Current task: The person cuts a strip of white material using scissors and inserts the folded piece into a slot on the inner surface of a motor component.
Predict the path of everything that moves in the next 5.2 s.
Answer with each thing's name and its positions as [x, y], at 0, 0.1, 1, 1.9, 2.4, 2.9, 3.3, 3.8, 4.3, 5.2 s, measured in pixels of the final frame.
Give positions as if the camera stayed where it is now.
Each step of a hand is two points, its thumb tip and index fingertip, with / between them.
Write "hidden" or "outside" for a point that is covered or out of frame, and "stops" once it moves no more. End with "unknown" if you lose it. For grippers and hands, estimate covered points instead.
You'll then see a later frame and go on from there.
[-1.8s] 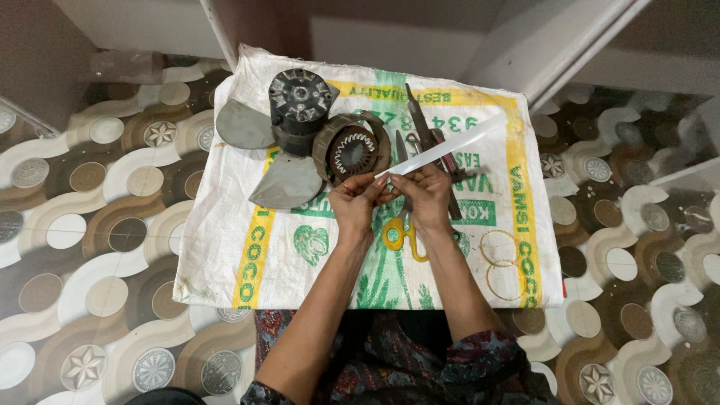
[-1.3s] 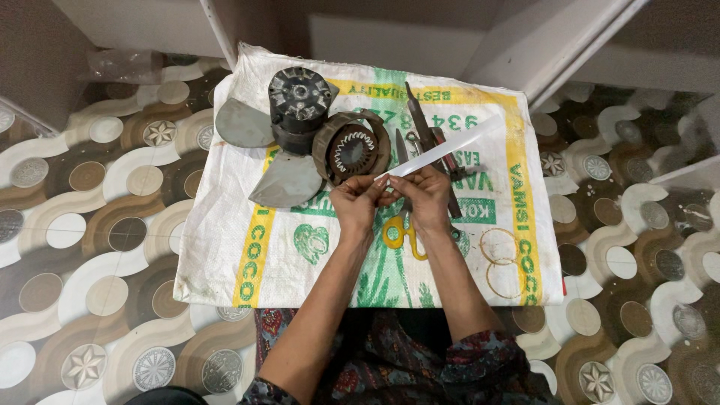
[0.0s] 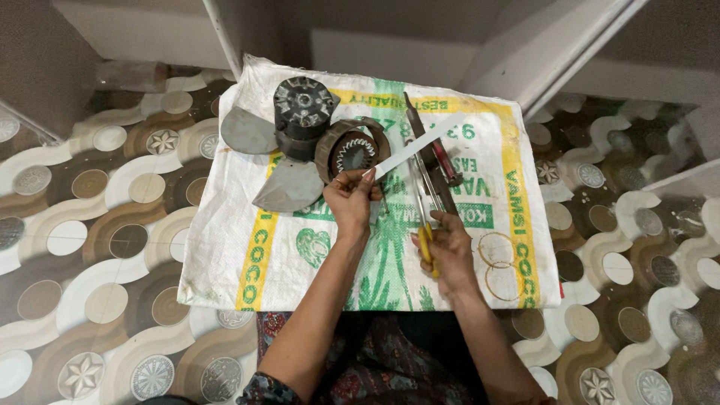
yellow-handled scissors: [421, 214] [418, 215] [404, 203] [404, 203] [403, 204] [426, 179] stops
long white strip: [417, 145] [423, 134] [436, 145] [434, 148] [427, 150] [403, 142] stops
small white piece of strip: hidden hidden hidden hidden hidden [369, 202] [376, 198] [385, 187] [383, 189] [384, 198]
left hand: [371, 171]/[372, 174] [371, 167]/[371, 169] [381, 163]/[381, 164] [378, 164]/[377, 164] [381, 165]/[380, 166] [376, 201]/[375, 185] [370, 203]/[371, 181] [369, 204]/[368, 193] [373, 200]/[371, 196] [377, 195]/[380, 198]
right hand: [418, 238]/[429, 215] [413, 249]/[422, 225] [424, 241]/[412, 223] [426, 242]/[413, 221] [419, 252]/[414, 225] [422, 213]/[439, 187] [385, 199]/[380, 181] [389, 179]/[391, 177] [391, 186]/[387, 182] [386, 196]/[387, 197]

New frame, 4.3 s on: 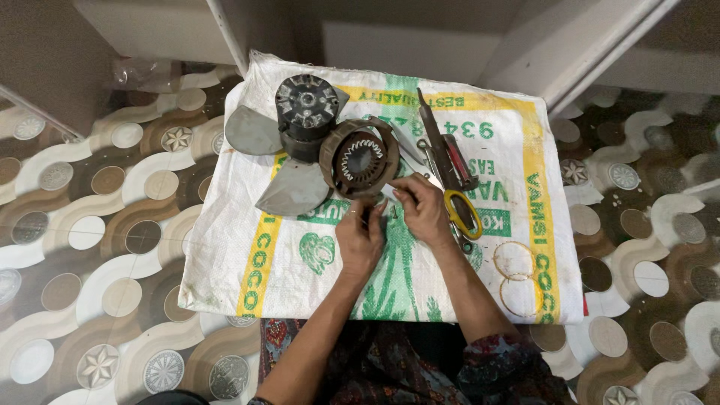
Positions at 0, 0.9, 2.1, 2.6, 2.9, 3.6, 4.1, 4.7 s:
left hand: [377, 204]/[376, 200] [382, 198]/[386, 202] [392, 204]/[393, 204] [394, 204]/[394, 209] [394, 205]/[393, 208] [388, 205]/[392, 202] [390, 203]/[391, 202] [392, 204]/[391, 208]
right hand: [397, 189]/[393, 185] [392, 200]/[393, 200] [398, 204]/[392, 201] [396, 205]/[390, 202] [394, 205]/[391, 203] [395, 203]/[392, 199] [397, 201]/[396, 192] [392, 204]/[392, 200]

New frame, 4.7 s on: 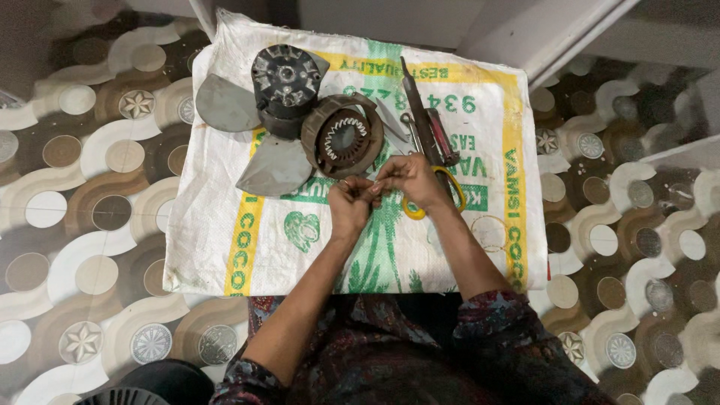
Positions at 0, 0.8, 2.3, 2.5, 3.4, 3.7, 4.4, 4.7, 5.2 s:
left hand: [379, 183]/[377, 187] [381, 190]/[380, 188] [371, 172]/[373, 179] [369, 172]/[369, 180] [380, 168]/[378, 174] [380, 169]/[379, 176] [375, 169]/[371, 172] [377, 175]/[373, 175] [353, 193]/[351, 197]
right hand: [379, 184]/[379, 180] [387, 177]/[383, 176] [378, 178]/[378, 179] [388, 178]/[383, 180] [387, 182]/[384, 180] [384, 184]/[386, 182] [380, 183]/[383, 179] [384, 187]/[385, 185] [393, 188]/[388, 183]

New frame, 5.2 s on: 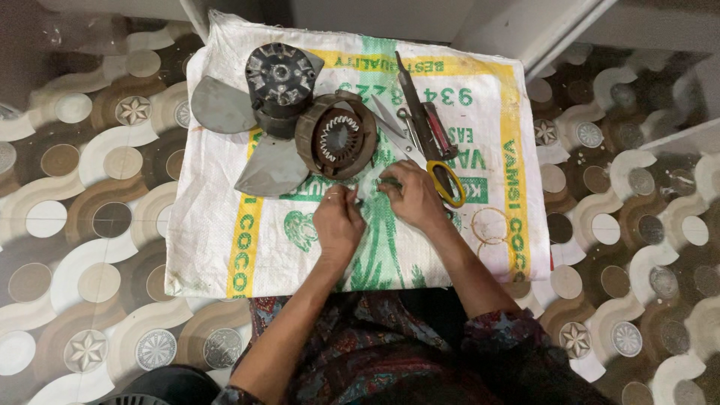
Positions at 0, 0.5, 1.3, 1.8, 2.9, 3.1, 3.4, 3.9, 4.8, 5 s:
yellow-handled scissors: [413, 149] [413, 149] [413, 149] [411, 152] [429, 162] [428, 160] [426, 161] [449, 180] [450, 170] [456, 166]
left hand: [350, 194]/[349, 197] [366, 187]/[364, 189] [377, 212]/[374, 190] [366, 210]/[370, 191] [372, 214]/[371, 188] [370, 211]/[370, 188] [367, 208]/[368, 191] [369, 208]/[368, 186] [377, 210]/[381, 186] [377, 210]/[379, 185]
right hand: [391, 187]/[385, 182] [393, 176]/[374, 180] [385, 183]/[384, 180] [397, 141]/[394, 122] [398, 149]/[404, 142] [395, 144]/[399, 141] [399, 138]/[395, 141] [390, 171]/[393, 176] [400, 170]/[398, 174] [414, 171]/[401, 166]

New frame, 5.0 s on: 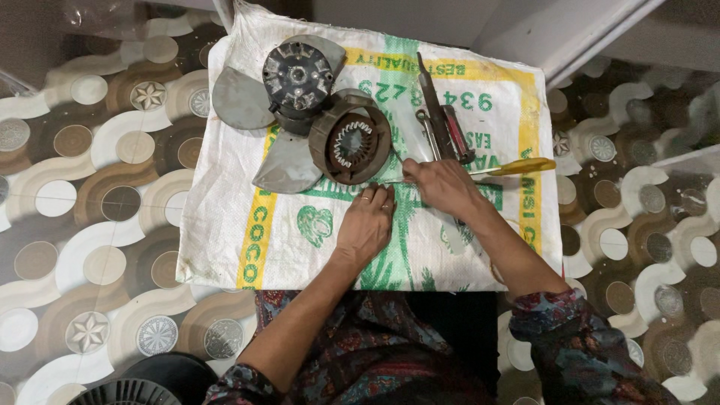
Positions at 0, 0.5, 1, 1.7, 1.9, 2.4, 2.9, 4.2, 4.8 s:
yellow-handled scissors: [470, 173] [473, 174] [470, 167] [462, 162] [465, 164] [471, 166] [469, 165] [447, 153] [448, 152]
left hand: [385, 213]/[389, 187] [386, 215]/[386, 193] [386, 215]/[387, 194] [387, 217]/[386, 205] [387, 220]/[386, 208] [393, 208]/[384, 199] [393, 209]/[389, 200] [379, 206]/[376, 190] [377, 201]/[373, 182]
right hand: [425, 176]/[412, 170] [425, 187]/[416, 181] [410, 185]/[418, 179] [414, 183]/[407, 177] [405, 182]/[404, 177] [408, 178]/[416, 178] [420, 181]/[411, 178] [392, 196]/[393, 176] [387, 196]/[393, 180]

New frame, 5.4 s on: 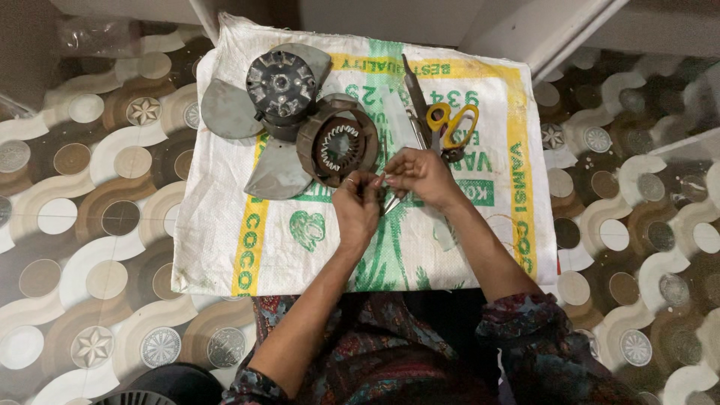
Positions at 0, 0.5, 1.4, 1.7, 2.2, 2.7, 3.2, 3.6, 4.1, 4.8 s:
small white piece of strip: [381, 180] [384, 185] [388, 189] [394, 193] [399, 191] [386, 183] [384, 191] [385, 191] [388, 191] [380, 193]
left hand: [375, 180]/[379, 179] [383, 179]/[386, 181] [388, 184]/[387, 187] [391, 189]/[386, 192] [388, 182]/[384, 159] [379, 173]/[380, 180] [385, 180]/[384, 184] [388, 180]/[385, 187] [384, 175]/[381, 181] [375, 198]/[365, 177]
right hand: [391, 179]/[388, 172] [391, 184]/[389, 183] [391, 187]/[390, 187] [399, 189]/[397, 188] [398, 181]/[397, 176] [388, 171]/[392, 165] [397, 190]/[395, 189] [392, 188]/[393, 188] [390, 187]/[396, 187] [387, 192]/[388, 193]

